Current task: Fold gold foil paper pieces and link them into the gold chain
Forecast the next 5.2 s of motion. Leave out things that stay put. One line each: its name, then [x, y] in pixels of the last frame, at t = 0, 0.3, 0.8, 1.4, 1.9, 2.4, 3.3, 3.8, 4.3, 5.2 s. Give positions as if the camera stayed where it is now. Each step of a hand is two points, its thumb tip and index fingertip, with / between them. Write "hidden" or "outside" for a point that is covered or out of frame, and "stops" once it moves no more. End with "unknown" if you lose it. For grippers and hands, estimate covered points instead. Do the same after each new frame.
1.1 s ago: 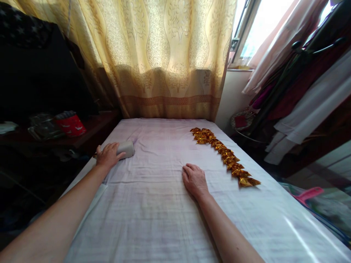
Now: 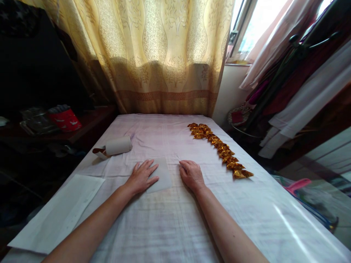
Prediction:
gold foil sheet with white backing: [157, 175] [156, 176] [156, 178] [157, 177] [158, 176] [163, 183] [160, 179] [160, 180] [160, 180] [157, 173]
left hand: [156, 177]/[157, 166] [157, 178]/[158, 166] [158, 181]/[160, 168] [157, 178]/[160, 172] [161, 187]/[160, 180] [160, 181]/[160, 186] [153, 175]/[153, 173] [153, 175]/[155, 170] [153, 176]/[153, 169] [149, 167]/[149, 167]
right hand: [181, 167]/[178, 163] [172, 187]/[169, 177] [167, 189]/[165, 182] [166, 188]/[164, 180] [166, 187]/[165, 178] [172, 182]/[169, 186] [168, 170]/[167, 170] [168, 172]/[167, 172] [169, 172]/[168, 173] [168, 168]/[166, 171]

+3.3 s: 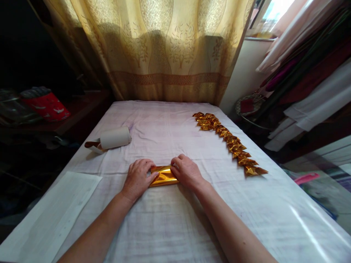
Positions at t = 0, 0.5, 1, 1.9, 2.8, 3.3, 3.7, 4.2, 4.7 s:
left hand: [156, 172]/[155, 169] [155, 172]/[157, 165] [156, 172]/[156, 165] [151, 163]/[151, 163] [151, 169]/[153, 163] [153, 169]/[154, 168] [157, 172]/[156, 171] [156, 173]/[156, 173] [156, 180]/[156, 171]
right hand: [172, 166]/[171, 165] [173, 168]/[171, 168] [174, 168]/[173, 170] [173, 164]/[171, 167] [173, 167]/[171, 169] [173, 167]/[171, 166] [173, 167]/[171, 169] [164, 172]/[161, 173] [161, 180]/[163, 177]

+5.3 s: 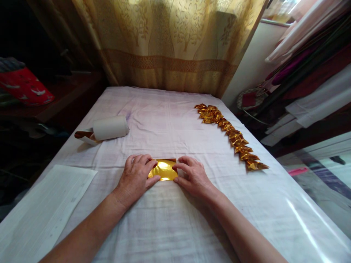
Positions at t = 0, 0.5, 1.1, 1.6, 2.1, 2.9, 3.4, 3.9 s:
gold foil sheet with white backing: [164, 170] [164, 170] [163, 170] [163, 169] [153, 170] [164, 169] stops
left hand: [157, 175]/[156, 165] [167, 174]/[159, 164] [154, 178]/[155, 164] [147, 178]/[155, 163] [147, 177]/[152, 163] [152, 181]/[162, 166] [166, 213]/[165, 180] [156, 183]/[152, 180]
right hand: [174, 178]/[172, 169] [176, 178]/[173, 168] [177, 178]/[173, 169] [179, 172]/[175, 164] [152, 161]/[154, 149] [172, 164]/[172, 151] stops

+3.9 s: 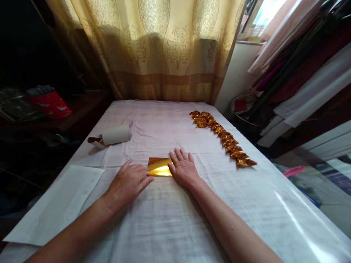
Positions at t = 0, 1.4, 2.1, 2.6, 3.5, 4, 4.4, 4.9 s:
left hand: [153, 178]/[151, 177] [171, 176]/[172, 163] [157, 177]/[156, 172] [159, 176]/[156, 176] [152, 170]/[150, 174] stops
right hand: [168, 163]/[169, 153] [172, 171]/[171, 159] [168, 178]/[166, 175] [168, 176]/[166, 175] [174, 168]/[174, 172] stops

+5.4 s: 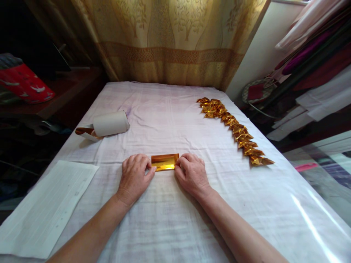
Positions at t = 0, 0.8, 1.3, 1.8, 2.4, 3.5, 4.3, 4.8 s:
gold foil sheet with white backing: [165, 162] [166, 162] [165, 161] [165, 162] [166, 162] [167, 162] [167, 164] [176, 154]
left hand: [152, 167]/[150, 169] [152, 166]/[151, 168] [171, 183]/[171, 169] [159, 181]/[162, 171] [153, 182]/[156, 171] [153, 178]/[157, 169] [150, 177]/[155, 170] [176, 176]/[176, 162]
right hand: [178, 165]/[176, 166] [180, 165]/[176, 166] [180, 165]/[176, 166] [180, 165]/[176, 166] [181, 165]/[176, 163] [185, 169]/[182, 158] [181, 171]/[178, 164] [181, 168]/[181, 156]

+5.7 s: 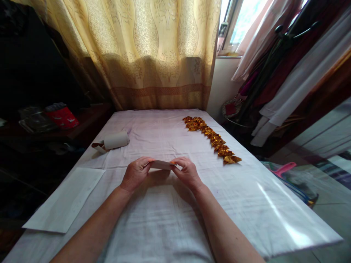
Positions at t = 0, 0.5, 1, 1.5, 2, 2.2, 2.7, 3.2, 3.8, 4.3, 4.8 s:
left hand: [152, 162]/[156, 162] [151, 173]/[156, 173] [153, 176]/[153, 177] [151, 171]/[152, 165] [150, 171]/[153, 167] [155, 177]/[160, 173] [159, 182]/[162, 174] [158, 181]/[162, 176] [150, 182]/[155, 176] [151, 179]/[154, 176] [150, 178]/[154, 176]
right hand: [172, 166]/[168, 165] [169, 173]/[164, 174] [168, 175]/[166, 176] [169, 171]/[172, 175] [170, 171]/[170, 165] [170, 172]/[170, 168] [166, 172]/[170, 171] [171, 172]/[169, 171] [173, 172]/[169, 172] [170, 168]/[165, 165] [162, 190]/[161, 171]

